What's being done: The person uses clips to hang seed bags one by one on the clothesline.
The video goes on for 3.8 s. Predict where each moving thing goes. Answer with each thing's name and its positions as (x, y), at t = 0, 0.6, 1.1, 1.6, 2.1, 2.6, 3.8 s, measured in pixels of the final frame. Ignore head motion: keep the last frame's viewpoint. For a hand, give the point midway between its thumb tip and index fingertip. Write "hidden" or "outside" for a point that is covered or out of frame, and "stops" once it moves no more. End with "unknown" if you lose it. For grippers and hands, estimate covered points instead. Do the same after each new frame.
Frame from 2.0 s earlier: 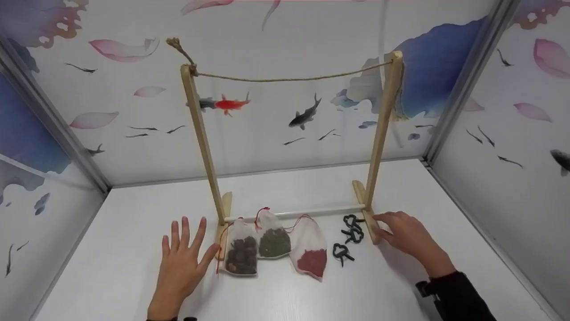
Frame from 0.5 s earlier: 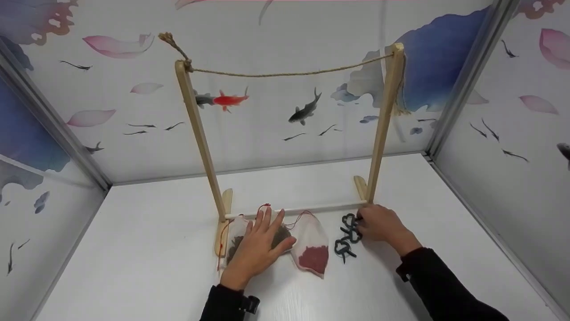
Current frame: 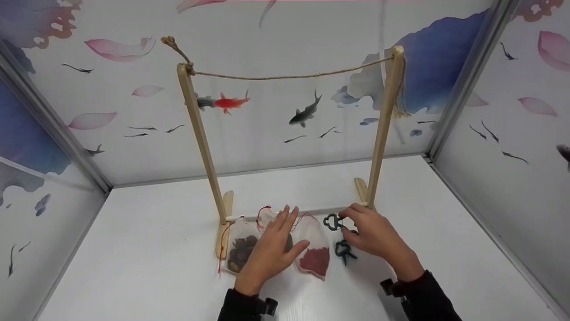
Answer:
dark green plastic clip: (334, 222) (322, 238) (321, 241) (318, 240) (315, 233) (319, 233) (342, 220)
left hand: (307, 224) (321, 238) (324, 243) (322, 240) (319, 235) (324, 236) (306, 230)
right hand: (345, 223) (332, 238) (332, 244) (329, 242) (330, 239) (332, 238) (353, 220)

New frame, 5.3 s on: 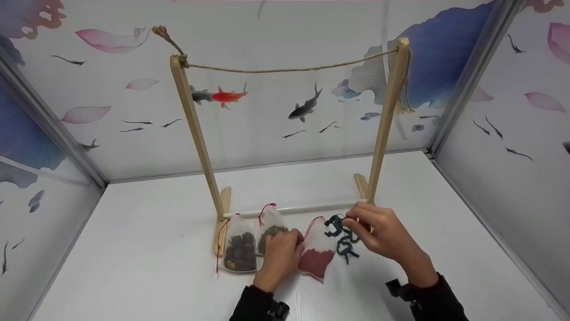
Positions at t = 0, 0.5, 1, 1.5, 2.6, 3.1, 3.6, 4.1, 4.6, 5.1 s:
mesh bag of red seeds: (316, 250) (317, 234) (324, 183) (333, 139) (334, 106) (339, 110) (343, 118) stops
dark green plastic clip: (337, 226) (341, 219) (357, 151) (367, 71) (366, 68) (360, 80) (357, 71) (356, 77) stops
left hand: (308, 243) (315, 226) (320, 176) (325, 131) (325, 102) (333, 103) (337, 111) (325, 128) (315, 183) (324, 226)
right hand: (347, 224) (353, 218) (371, 153) (386, 71) (380, 60) (368, 72) (359, 77) (364, 117) (353, 200) (352, 249)

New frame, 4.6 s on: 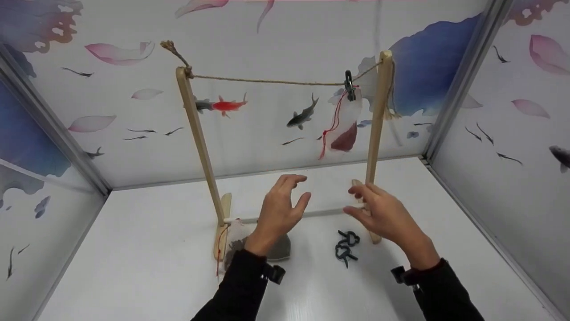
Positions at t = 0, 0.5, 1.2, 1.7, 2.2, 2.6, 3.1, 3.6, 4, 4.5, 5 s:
dark green plastic clip: (345, 253) (345, 253) (338, 250) (333, 251) (322, 248) (318, 249) (314, 237) (312, 233) (313, 232) (313, 231) (317, 226)
left hand: (312, 187) (322, 229) (332, 247) (331, 254) (323, 246) (324, 250) (320, 239) (318, 236) (318, 237) (319, 236) (306, 230)
right hand: (350, 204) (350, 252) (348, 260) (346, 260) (335, 252) (332, 251) (327, 236) (324, 234) (325, 235) (326, 236) (333, 235)

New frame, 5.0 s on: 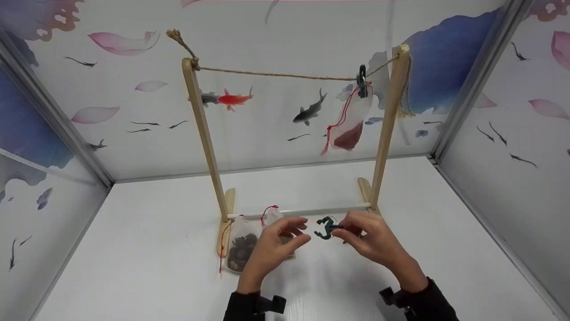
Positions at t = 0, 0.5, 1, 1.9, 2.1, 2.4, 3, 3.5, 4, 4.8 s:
mesh bag of green seeds: (273, 220) (280, 235) (281, 236) (292, 245) (296, 248) (297, 247) (297, 244) (297, 241) (295, 238) (297, 223)
left hand: (312, 229) (276, 223) (275, 226) (285, 242) (289, 245) (290, 243) (290, 237) (292, 233) (290, 230) (294, 220)

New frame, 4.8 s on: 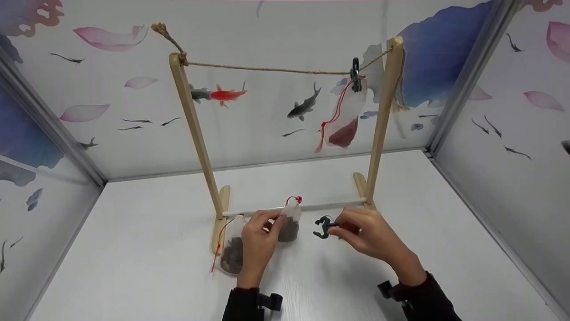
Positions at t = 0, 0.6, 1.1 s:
mesh bag of green seeds: (289, 221) (290, 217) (290, 177)
dark green plastic clip: (325, 226) (326, 223) (325, 168)
left hand: (290, 216) (292, 212) (292, 169)
right hand: (337, 233) (337, 229) (338, 175)

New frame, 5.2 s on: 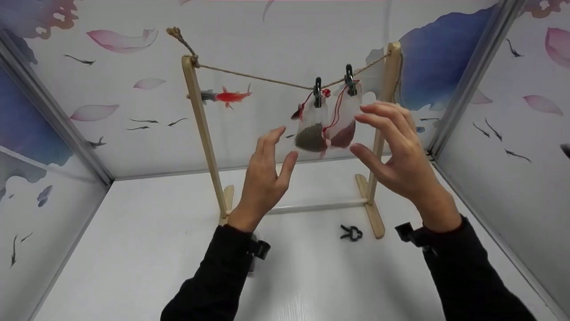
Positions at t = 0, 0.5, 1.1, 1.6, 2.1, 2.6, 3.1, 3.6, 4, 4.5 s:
dark green plastic clip: (352, 233) (352, 233) (352, 233) (352, 233) (349, 236) (348, 246) (341, 241) (332, 236) stops
left hand: (294, 143) (297, 192) (309, 212) (313, 227) (315, 233) (316, 240) (317, 238) (326, 237) stops
right hand: (356, 135) (368, 187) (353, 215) (354, 232) (356, 242) (351, 251) (344, 246) (337, 242) stops

